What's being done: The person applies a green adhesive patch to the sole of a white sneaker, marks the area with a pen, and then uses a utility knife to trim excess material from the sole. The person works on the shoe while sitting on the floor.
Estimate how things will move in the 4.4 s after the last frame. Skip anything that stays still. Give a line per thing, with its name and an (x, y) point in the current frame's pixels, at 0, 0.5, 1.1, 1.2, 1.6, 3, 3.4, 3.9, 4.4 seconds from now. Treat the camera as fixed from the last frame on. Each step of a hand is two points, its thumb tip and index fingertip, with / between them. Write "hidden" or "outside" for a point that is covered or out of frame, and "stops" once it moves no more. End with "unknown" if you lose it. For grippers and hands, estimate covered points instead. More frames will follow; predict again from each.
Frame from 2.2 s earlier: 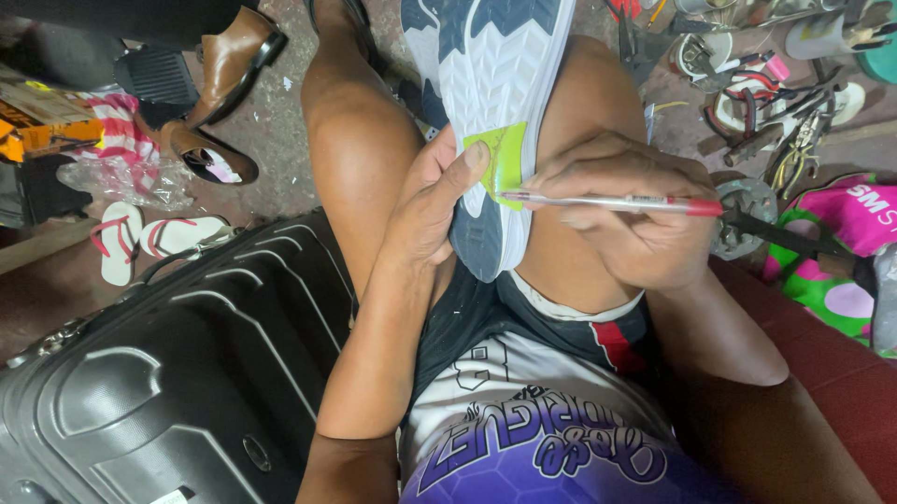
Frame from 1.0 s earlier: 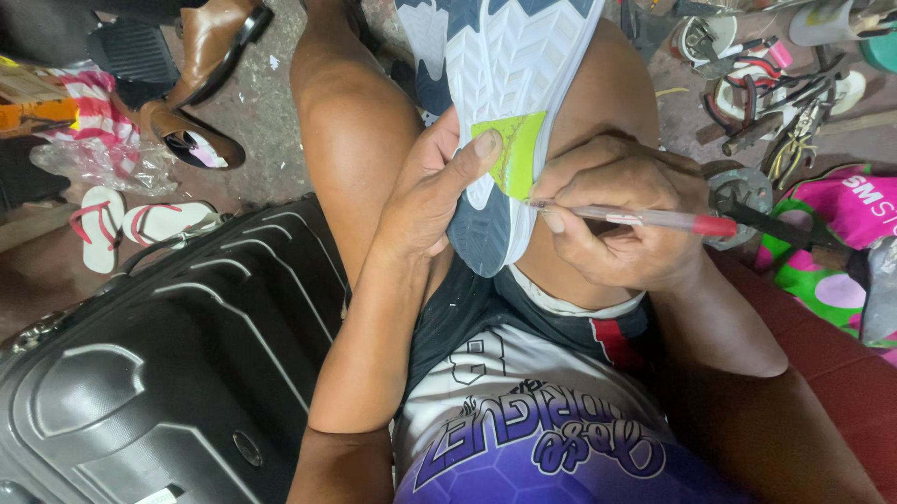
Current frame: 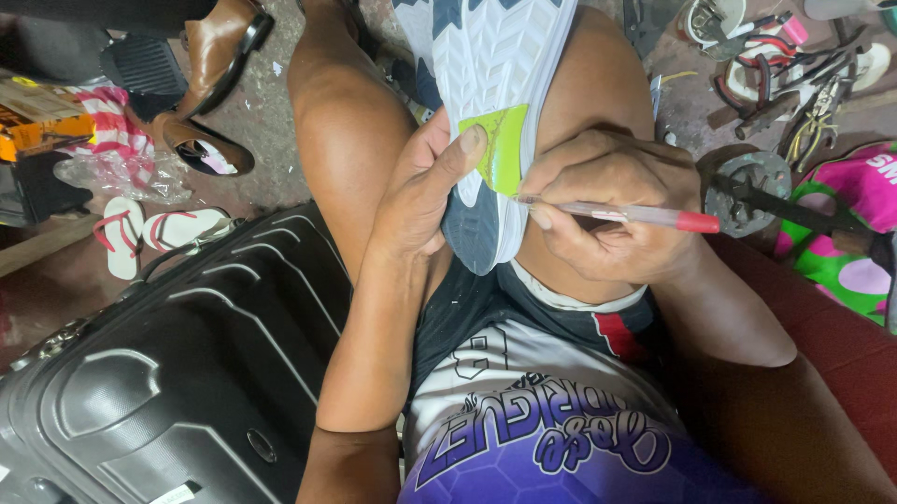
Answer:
white and navy sneaker sole: (493, 95) (491, 92) (487, 90) (487, 91) (488, 93) (456, 106) (461, 110) (462, 110) (458, 101)
lime green patch: (496, 146) (489, 138) (485, 135) (485, 135) (486, 137) (456, 178) (468, 178) (469, 179) (466, 168)
clear pen with red cap: (617, 211) (637, 200) (608, 221) (613, 218) (609, 225) (596, 246) (591, 264) (584, 269) (581, 275)
left hand: (478, 135)/(501, 88) (465, 127)/(497, 96) (458, 126)/(493, 101) (460, 126)/(493, 101) (458, 124)/(493, 100) (420, 157)/(470, 110) (432, 166)/(475, 87) (433, 166)/(470, 91) (427, 156)/(468, 91)
right hand: (525, 201)/(557, 188) (542, 196)/(570, 181) (517, 198)/(547, 183) (522, 197)/(553, 185) (516, 202)/(554, 188) (513, 220)/(539, 205) (508, 215)/(539, 205) (505, 220)/(537, 211) (501, 226)/(534, 218)

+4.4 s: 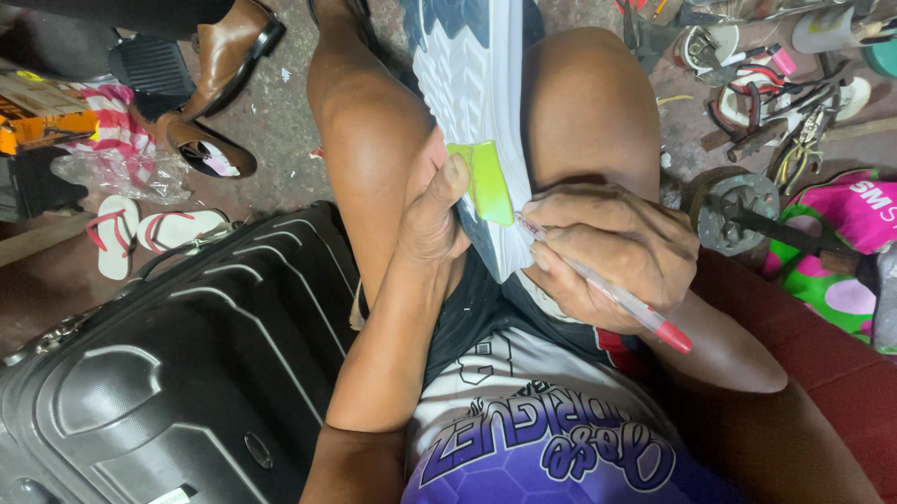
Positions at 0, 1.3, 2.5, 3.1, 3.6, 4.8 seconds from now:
lime green patch: (485, 179) (484, 181) (486, 177) (487, 158) (496, 160) (703, 22)
clear pen with red cap: (604, 284) (610, 282) (611, 282) (564, 169) (604, 135) (762, 22)
left hand: (452, 166)/(488, 106) (453, 166)/(491, 106) (456, 164)/(496, 113) (461, 154)/(482, 90) (432, 133)/(475, 106) (432, 113)/(512, 110)
right hand: (524, 235)/(561, 227) (530, 237)/(564, 227) (532, 244)/(566, 233) (511, 203)/(545, 180) (546, 178)/(556, 176) (713, 40)/(720, 48)

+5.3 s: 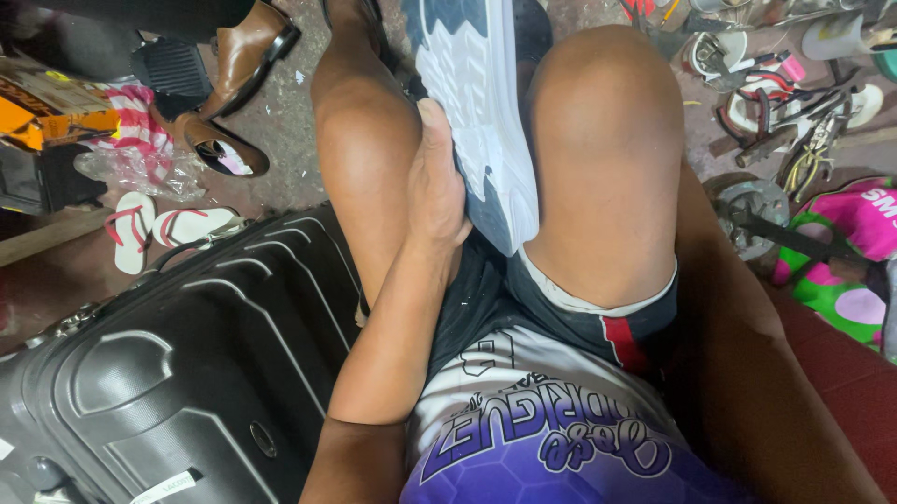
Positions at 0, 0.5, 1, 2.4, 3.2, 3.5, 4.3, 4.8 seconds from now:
white and navy sneaker sole: (479, 98) (483, 95) (470, 92) (382, 67) (435, 56) (445, 70) (489, 86) (477, 87)
utility knife blade: hidden hidden (687, 124) (687, 124) (687, 124) (669, 128) (632, 135) (500, 132)
left hand: (422, 111)/(473, 91) (431, 101)/(485, 89) (424, 90)/(495, 97) (407, 132)/(448, 146) (448, 87)/(495, 120) (417, 79)/(485, 110) (443, 102)/(497, 74) (434, 115)/(485, 91)
right hand: (645, 166)/(651, 167) (625, 172)/(634, 169) (623, 160)/(636, 154) (650, 85)/(651, 89) (644, 97)/(653, 98) (669, 101)/(670, 107) (650, 196)/(640, 153) (559, 192)/(558, 157)

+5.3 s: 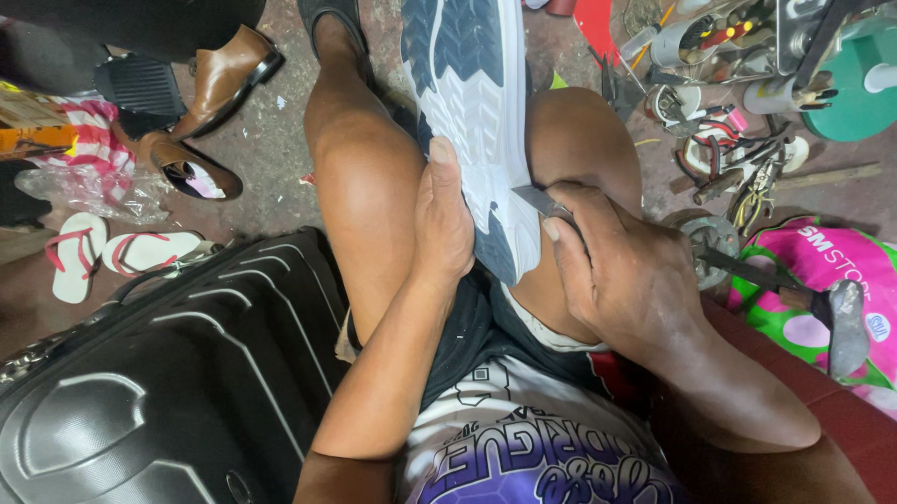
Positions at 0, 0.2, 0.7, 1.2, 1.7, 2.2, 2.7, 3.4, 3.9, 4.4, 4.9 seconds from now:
white and navy sneaker sole: (474, 118) (475, 116) (471, 111) hidden hidden hidden hidden hidden (456, 120) stops
utility knife blade: (541, 202) (558, 198) (578, 203) (589, 205) (595, 206) (596, 204) (598, 203) (594, 210) (599, 204) stops
right hand: (555, 227)/(560, 193) (559, 226)/(561, 179) (555, 237)/(570, 212) (559, 233)/(572, 206) (563, 232)/(578, 208) (562, 237)/(580, 211) (562, 237)/(579, 213) (567, 246)/(569, 212) (565, 243)/(564, 208) (563, 249)/(564, 214) (565, 244)/(576, 222)

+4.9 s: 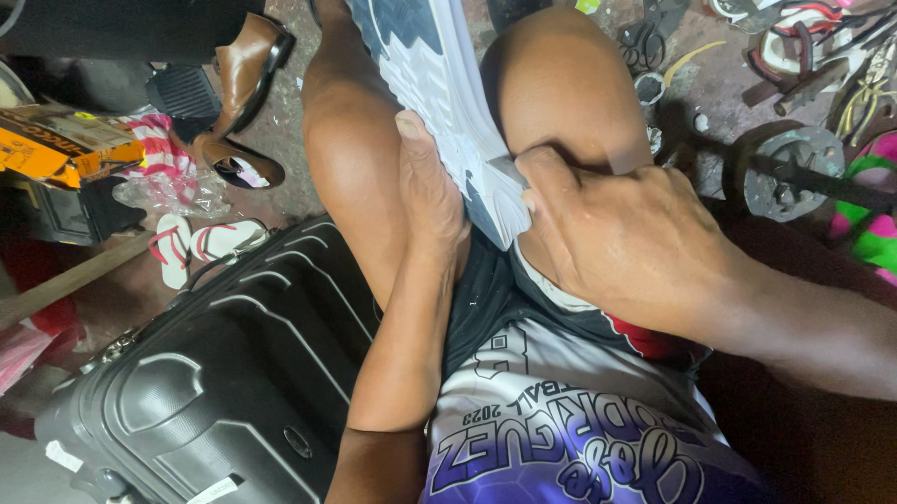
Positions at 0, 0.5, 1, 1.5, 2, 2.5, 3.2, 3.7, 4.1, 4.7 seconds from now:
utility knife blade: (507, 168) (511, 175) (513, 181) (517, 188) (519, 194) (517, 195) (514, 196) (541, 208) (515, 198) (510, 198)
right hand: (538, 207)/(551, 180) (546, 214)/(552, 184) (534, 229)/(548, 191) (537, 228)/(554, 195) (536, 227)/(552, 201) (538, 226)/(545, 195) (533, 224)/(540, 196) (564, 243)/(549, 201) (543, 235)/(562, 212) (538, 232)/(559, 214)

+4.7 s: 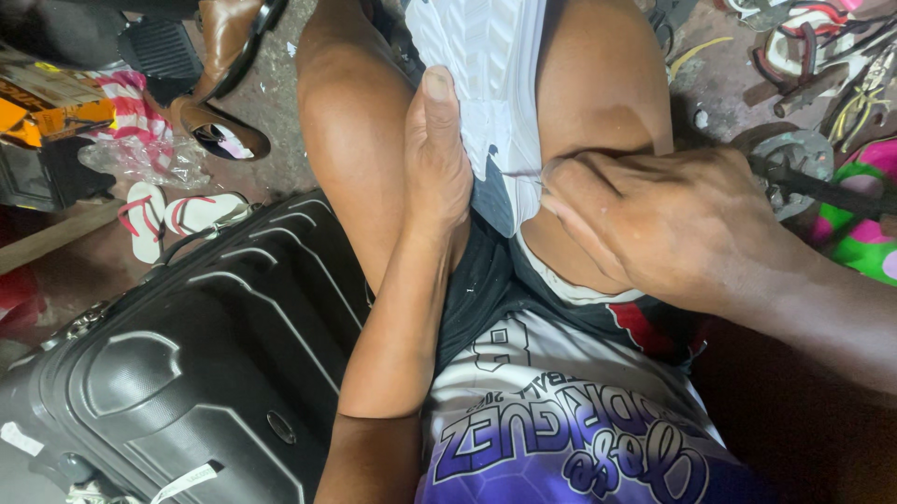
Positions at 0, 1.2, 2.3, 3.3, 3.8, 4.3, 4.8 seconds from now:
white and navy sneaker sole: hidden (488, 62) (497, 70) (497, 71) (472, 77) (486, 78) (489, 77)
utility knife blade: (528, 174) (526, 186) (539, 189) (543, 188) (532, 196) (536, 187) (540, 186)
right hand: (556, 210)/(579, 192) (580, 211)/(565, 178) (603, 214)/(582, 183) (604, 218)/(592, 190) (575, 215)/(577, 174) (582, 213)/(586, 176) (607, 214)/(580, 171)

